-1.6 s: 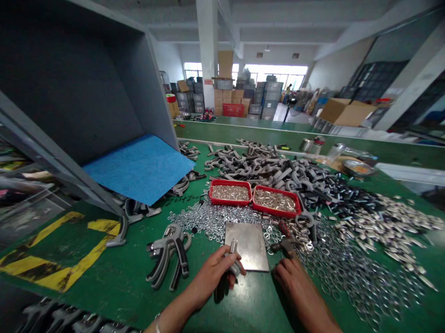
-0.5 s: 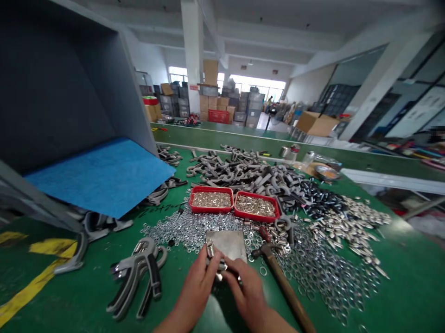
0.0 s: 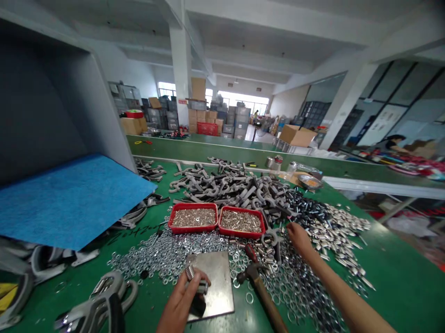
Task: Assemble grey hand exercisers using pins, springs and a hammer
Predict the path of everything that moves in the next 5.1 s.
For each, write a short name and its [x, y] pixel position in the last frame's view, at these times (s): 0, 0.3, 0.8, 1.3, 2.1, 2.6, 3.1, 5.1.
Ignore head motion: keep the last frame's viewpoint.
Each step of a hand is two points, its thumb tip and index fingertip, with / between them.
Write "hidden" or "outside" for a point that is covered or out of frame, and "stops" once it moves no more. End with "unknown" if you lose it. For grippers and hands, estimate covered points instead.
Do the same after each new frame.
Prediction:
grey exerciser handle with spring: [197, 289] [200, 288] [190, 305] [176, 322] [190, 322] [188, 322] [195, 316] [207, 277]
small black adjuster screw: hidden [282, 218] [224, 281] [216, 296] [201, 325] [198, 326] [202, 319] [206, 288]
left hand: [198, 273]/[203, 282] [204, 268]/[206, 280] [189, 279]/[196, 285] [184, 296]/[194, 288] [190, 307]/[194, 310] [193, 307]/[194, 311] [195, 299]/[198, 301] [208, 258]/[205, 262]
right hand: [284, 227]/[286, 224] [279, 220]/[282, 216] [225, 281]/[229, 266] unknown

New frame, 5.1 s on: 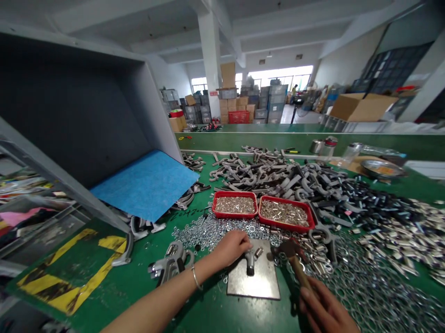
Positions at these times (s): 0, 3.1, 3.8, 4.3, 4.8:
grey exerciser handle with spring: [250, 262] [269, 301] [264, 325] [267, 323] [268, 304]
grey hooked exerciser handle: hidden [241, 235] [240, 309] [251, 299] [260, 296]
left hand: [250, 244]/[247, 247] [235, 228]/[247, 228] [249, 281]/[254, 293] [256, 315]/[253, 296] [266, 325]/[261, 294]

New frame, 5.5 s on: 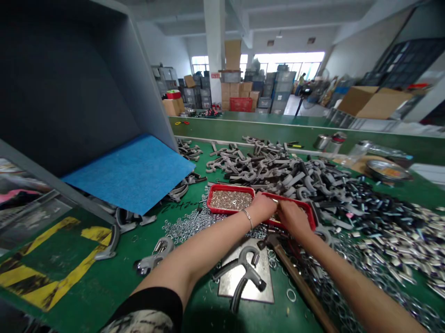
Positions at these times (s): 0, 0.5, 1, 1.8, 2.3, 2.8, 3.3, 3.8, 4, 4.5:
wooden-handled hammer: [296, 278] [296, 278] [296, 278] [272, 245] [286, 261] [277, 282] [291, 321] stops
grey exerciser handle with spring: [242, 286] [242, 286] [241, 290] [243, 287] [241, 290] [251, 279] [239, 293] [237, 285] stops
grey hooked exerciser handle: [234, 264] [234, 264] [237, 265] [248, 251] [248, 252] [245, 258] [254, 284] [256, 289] stops
red-handled screwdriver: [295, 249] [295, 249] [295, 249] [295, 249] [295, 249] [295, 249] [292, 247] [264, 248] [265, 249] [250, 248]
left hand: [272, 209]/[271, 211] [271, 208]/[273, 210] [240, 264]/[244, 257] [246, 259]/[244, 264] [249, 264]/[248, 268] [246, 284]/[240, 244] [234, 272]/[234, 261] [241, 281]/[238, 262] [241, 281]/[238, 263] [240, 286]/[239, 264]
right hand: [280, 209]/[278, 211] [273, 254]/[273, 256] [262, 252]/[262, 255] [273, 254]/[272, 252] [282, 265]/[280, 264] [274, 285]/[273, 290] [295, 253]/[298, 254] [253, 249]/[256, 251] [254, 248]/[256, 250] [247, 236]/[248, 247]

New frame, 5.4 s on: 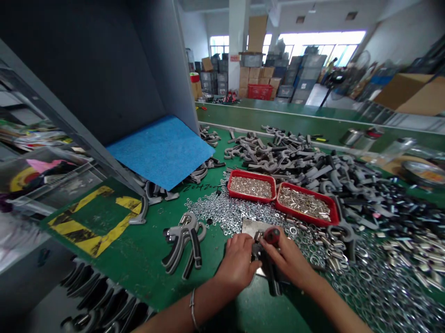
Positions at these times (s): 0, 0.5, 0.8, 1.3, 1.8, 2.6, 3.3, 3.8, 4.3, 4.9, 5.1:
wooden-handled hammer: [324, 292] [324, 292] [324, 292] [324, 292] [324, 292] [324, 292] [324, 292] [336, 306] [318, 278] [290, 260] [315, 265]
grey exerciser handle with spring: [256, 257] [260, 243] [253, 257] [253, 257] [253, 257] [252, 260] [259, 243] [254, 259] stops
grey hooked exerciser handle: [270, 273] [270, 265] [270, 263] [270, 263] [270, 263] [270, 269] [268, 267] [273, 266] stops
red-handled screwdriver: [271, 237] [303, 227] hidden hidden hidden [299, 231] stops
left hand: [259, 261]/[257, 245] [265, 254]/[267, 247] [244, 183]/[243, 184] [242, 187]/[240, 181] [243, 186]/[241, 180] [249, 240]/[249, 243] [261, 240]/[259, 242] [259, 237]/[259, 239] [250, 185]/[248, 178] [254, 197]/[253, 201] [265, 227]/[264, 230]
right hand: [262, 241]/[264, 243] [307, 228]/[311, 227] [273, 197]/[273, 200] [258, 188]/[260, 183] [282, 214]/[281, 214] [266, 249]/[262, 249] [271, 254]/[262, 249] [332, 325]/[331, 308] [315, 292]/[304, 280] [287, 263]/[287, 273] [307, 268]/[299, 265]

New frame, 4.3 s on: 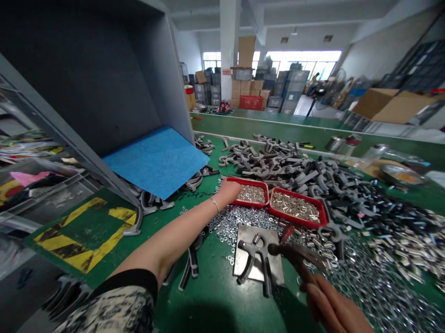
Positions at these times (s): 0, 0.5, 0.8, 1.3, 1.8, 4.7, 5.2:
wooden-handled hammer: [307, 276] [282, 261] [304, 264] [308, 269] [312, 273] [323, 306] [323, 306]
steel coil spring: hidden hidden hidden hidden hidden [375, 237] [272, 283]
left hand: [244, 192]/[242, 186] [249, 204]/[248, 207] [260, 232]/[260, 236] [258, 231]/[257, 235] [261, 235]/[259, 232] [223, 227]/[227, 221] [224, 265]/[229, 262]
right hand: [307, 292]/[298, 282] [281, 266]/[282, 276] [300, 270]/[293, 268] unknown

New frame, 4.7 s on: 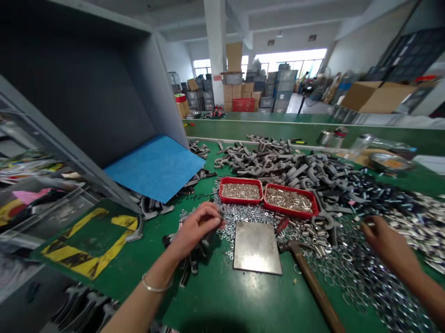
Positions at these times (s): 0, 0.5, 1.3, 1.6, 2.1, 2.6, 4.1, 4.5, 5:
grey slotted exerciser handle: hidden [227, 258] [234, 250] [236, 256] [240, 253] [240, 263] [250, 262] [261, 304] [246, 256]
steel coil spring: [360, 220] [266, 270] [259, 263] [257, 262] [268, 268] [264, 267] [271, 261] [262, 283] [246, 240]
left hand: [216, 221]/[220, 216] [223, 260]/[227, 256] [250, 252]/[249, 251] [252, 259]/[253, 256] [249, 249]/[250, 246] [259, 263]/[259, 262] [256, 265]/[252, 252] [263, 289]/[267, 288] [254, 245]/[252, 251]
right hand: [354, 224]/[353, 223] [265, 275]/[264, 271] [260, 259]/[260, 262] [260, 257]/[261, 265] [266, 269]/[268, 269] [267, 262]/[265, 269] [267, 262]/[267, 256] [274, 272]/[271, 277] [322, 277]/[319, 278]

